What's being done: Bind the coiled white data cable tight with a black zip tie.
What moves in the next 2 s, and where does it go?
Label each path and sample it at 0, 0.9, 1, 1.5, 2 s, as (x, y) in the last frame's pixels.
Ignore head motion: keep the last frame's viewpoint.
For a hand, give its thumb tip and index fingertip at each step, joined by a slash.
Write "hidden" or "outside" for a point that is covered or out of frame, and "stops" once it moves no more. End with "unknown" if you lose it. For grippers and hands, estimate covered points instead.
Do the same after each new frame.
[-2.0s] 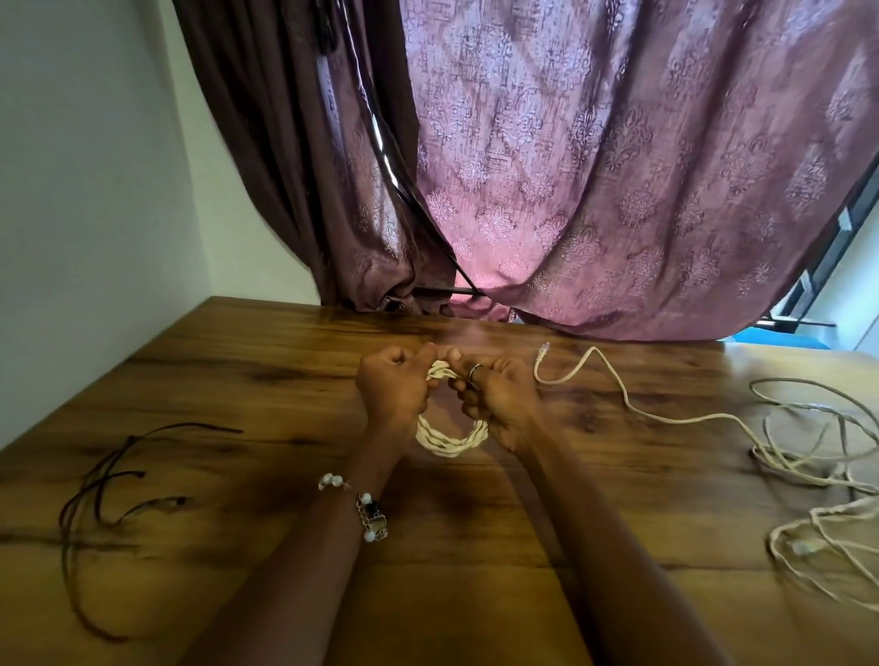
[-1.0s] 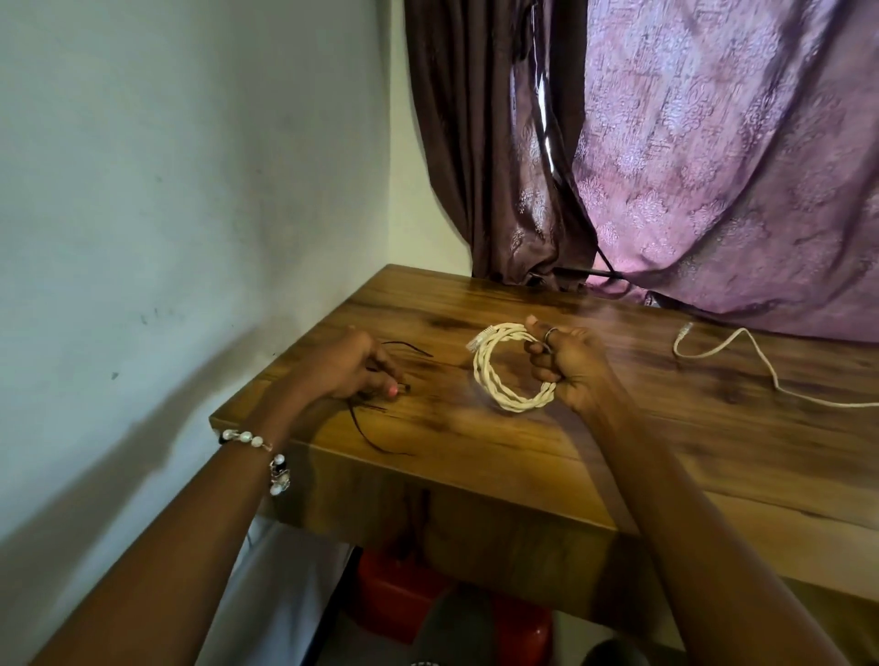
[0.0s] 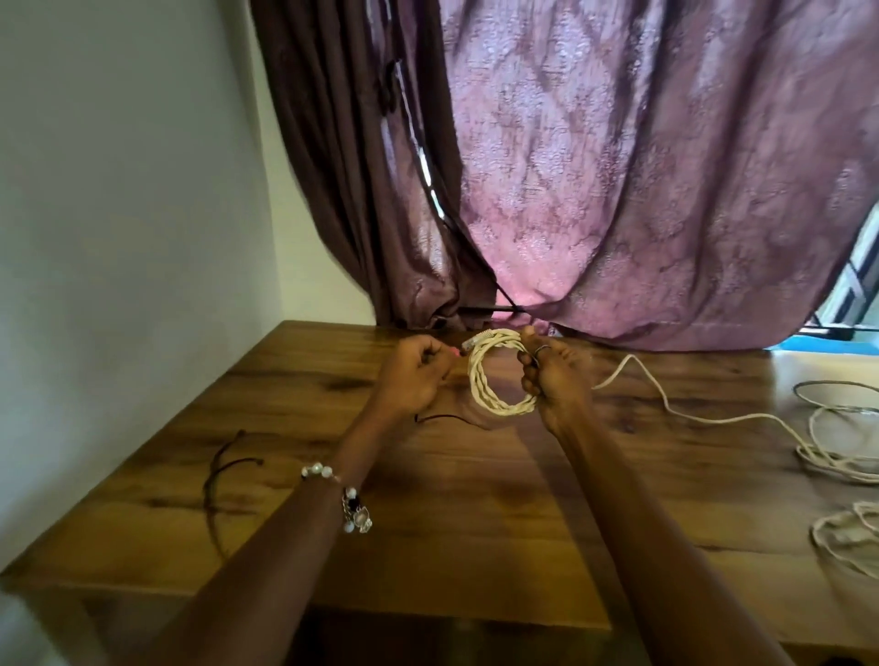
coiled white data cable: (503, 372) (501, 377) (503, 378) (507, 385) (517, 392)
black zip tie: (423, 412) hidden hidden hidden (483, 423)
left hand: (455, 348)/(453, 364) (491, 360)/(476, 361) (489, 360)/(478, 361) (491, 363)/(487, 360) (505, 364)/(509, 365)
right hand: (524, 334)/(518, 342) (512, 336)/(510, 361) (512, 339)/(507, 363) (516, 342)/(507, 364) (527, 353)/(532, 346)

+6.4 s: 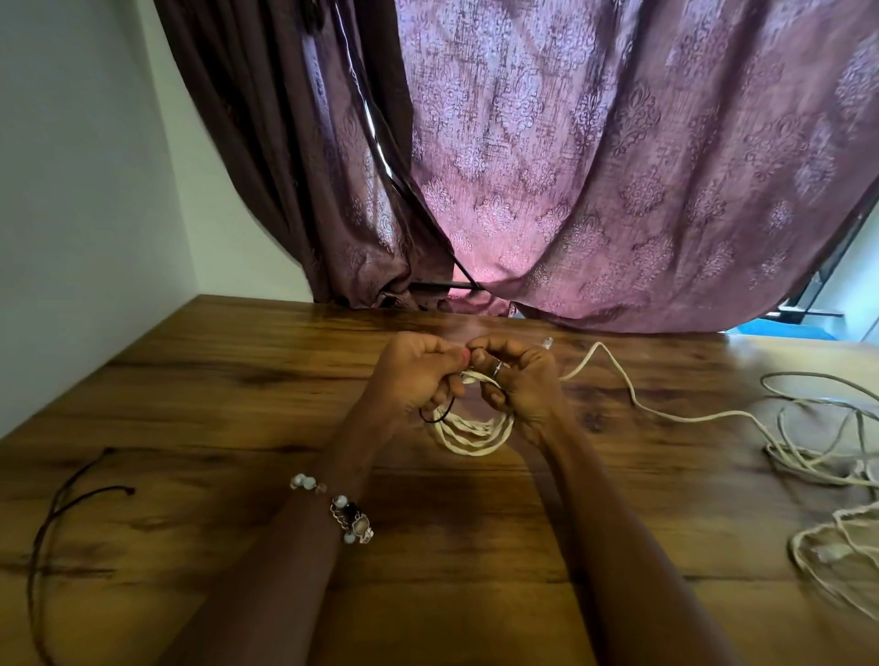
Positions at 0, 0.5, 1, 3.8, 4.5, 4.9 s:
coiled white data cable: (471, 413) (486, 419) (485, 427) (477, 413) (481, 412) (497, 422)
black zip tie: (437, 415) (458, 420) (456, 428) (479, 313) (533, 308) (553, 306)
left hand: (466, 351)/(468, 362) (477, 352)/(460, 331) (481, 341)/(482, 344) (487, 363)/(474, 371) (487, 355)/(492, 362) (509, 366)/(505, 380)

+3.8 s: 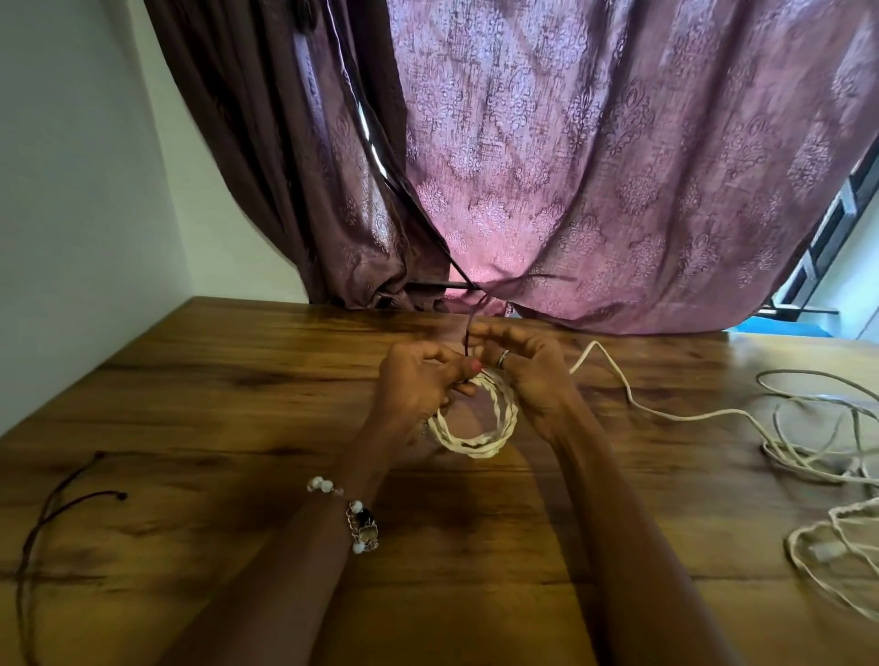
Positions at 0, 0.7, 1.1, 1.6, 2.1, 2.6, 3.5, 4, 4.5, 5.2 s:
coiled white data cable: (472, 413) (476, 413) (492, 422) (447, 391) (449, 375) (477, 389) (470, 409) (450, 380) (446, 379) (476, 403)
black zip tie: (474, 313) (528, 307) (547, 306) (486, 369) (454, 410) (477, 349) (518, 345) (488, 368) (441, 383) (483, 366)
left hand: (481, 363)/(469, 371) (482, 355)/(487, 363) (504, 366)/(500, 380) (435, 338)/(436, 344) (460, 342)/(462, 334) (476, 347)/(478, 334) (488, 358)/(490, 369) (446, 335)/(455, 334) (452, 351)/(454, 341) (486, 369)/(483, 348)
right hand: (478, 343)/(482, 316) (506, 322)/(497, 322) (533, 326)/(522, 322) (453, 379)/(435, 360) (500, 329)/(481, 320) (489, 376)/(474, 374) (502, 340)/(499, 329) unknown

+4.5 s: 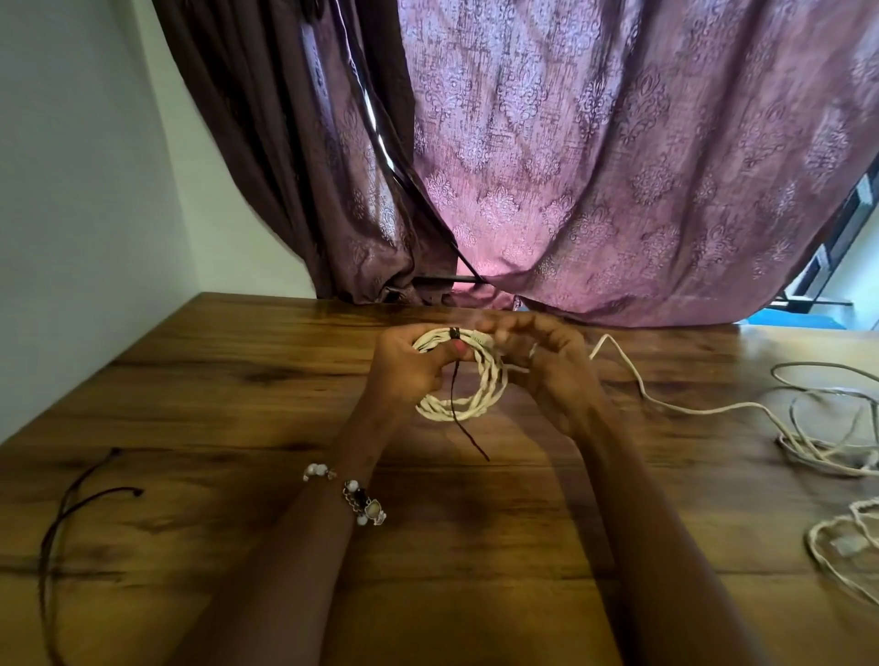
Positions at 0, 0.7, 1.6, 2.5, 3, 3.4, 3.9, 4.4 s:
coiled white data cable: (459, 373) (490, 398) (487, 404) (459, 380) (480, 393) (481, 400) (478, 400) (467, 396)
black zip tie: (455, 378) (497, 361) (520, 348) (459, 358) (480, 349) (489, 358) (498, 342) (481, 354)
left hand: (465, 345)/(467, 335) (500, 363)/(497, 342) (502, 353)/(495, 356) (472, 349)/(470, 338) (472, 353)/(483, 335) (494, 360)/(490, 348) (498, 359)/(485, 341) (483, 367)/(481, 347)
right hand: (495, 341)/(489, 335) (502, 366)/(488, 376) (522, 353)/(506, 330) (470, 379)/(461, 365) (503, 364)/(473, 370) (501, 371)/(495, 361) (514, 360)/(504, 344) (510, 360)/(507, 351)

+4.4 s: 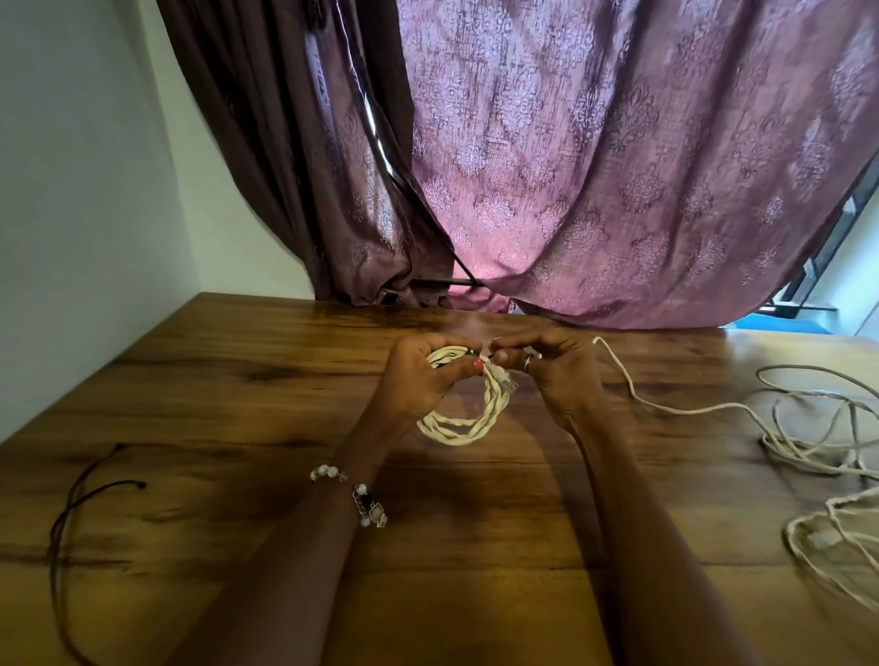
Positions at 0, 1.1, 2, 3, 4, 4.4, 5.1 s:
left hand: (478, 367)/(476, 348) (472, 368)/(472, 353) (477, 368)/(482, 347) (475, 376)/(479, 351) stops
right hand: (504, 360)/(501, 351) (511, 362)/(489, 347) (496, 365)/(491, 356) (492, 371)/(485, 361) (503, 365)/(485, 349) (495, 373)/(486, 353) (485, 370)/(477, 329)

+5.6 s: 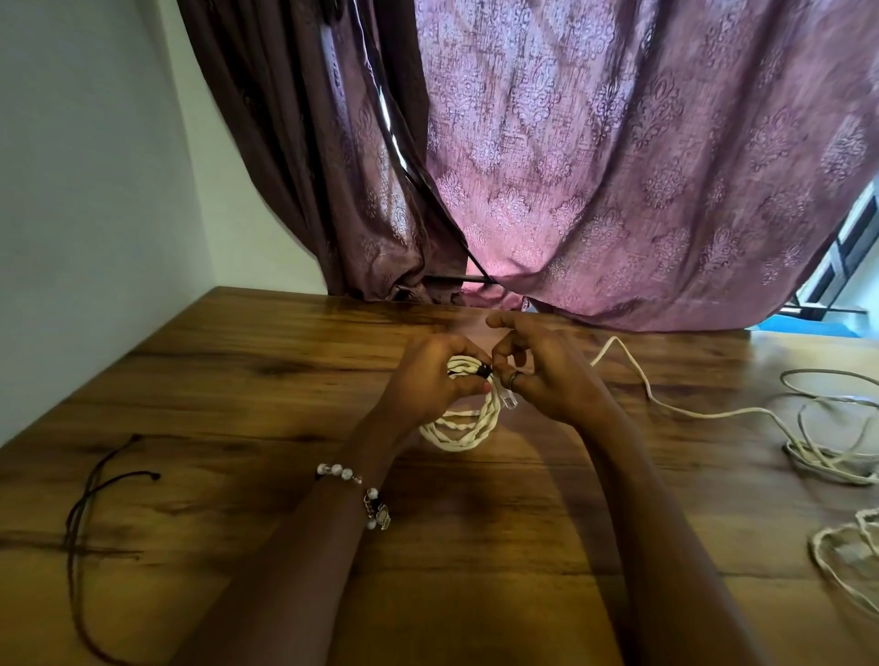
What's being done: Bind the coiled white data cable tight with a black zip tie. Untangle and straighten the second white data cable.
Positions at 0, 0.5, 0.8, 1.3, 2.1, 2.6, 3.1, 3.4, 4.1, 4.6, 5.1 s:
coiled white data cable: (461, 402) (465, 402) (461, 395) (466, 398) (471, 398) (471, 395) (475, 397) (467, 368) (719, 425) outside outside
black zip tie: (483, 369) (482, 366) (475, 357) (482, 362) (482, 359) (480, 358) (480, 358) (463, 327) (718, 380) outside outside
loose twisted white data cable: (847, 556) (847, 556) (847, 556) (847, 556) (847, 556) (847, 556) (847, 556) (847, 556) (847, 556) (776, 507) (626, 377)
left hand: (489, 387)/(490, 361) (487, 381)/(487, 359) (479, 374)/(478, 354) (486, 377)/(490, 356) (491, 377)/(487, 354) (494, 376)/(480, 345) (493, 374)/(483, 353) (471, 341)/(460, 322) (637, 334)/(670, 352) outside/(866, 569) (636, 396)/(645, 404)
right hand: (503, 369)/(489, 318) (509, 360)/(488, 325) (492, 361)/(492, 347) (501, 369)/(497, 364) (496, 360)/(495, 356) (496, 350)/(489, 358) (500, 360)/(497, 360) (499, 362)/(491, 351) (791, 440)/(776, 447) outside outside

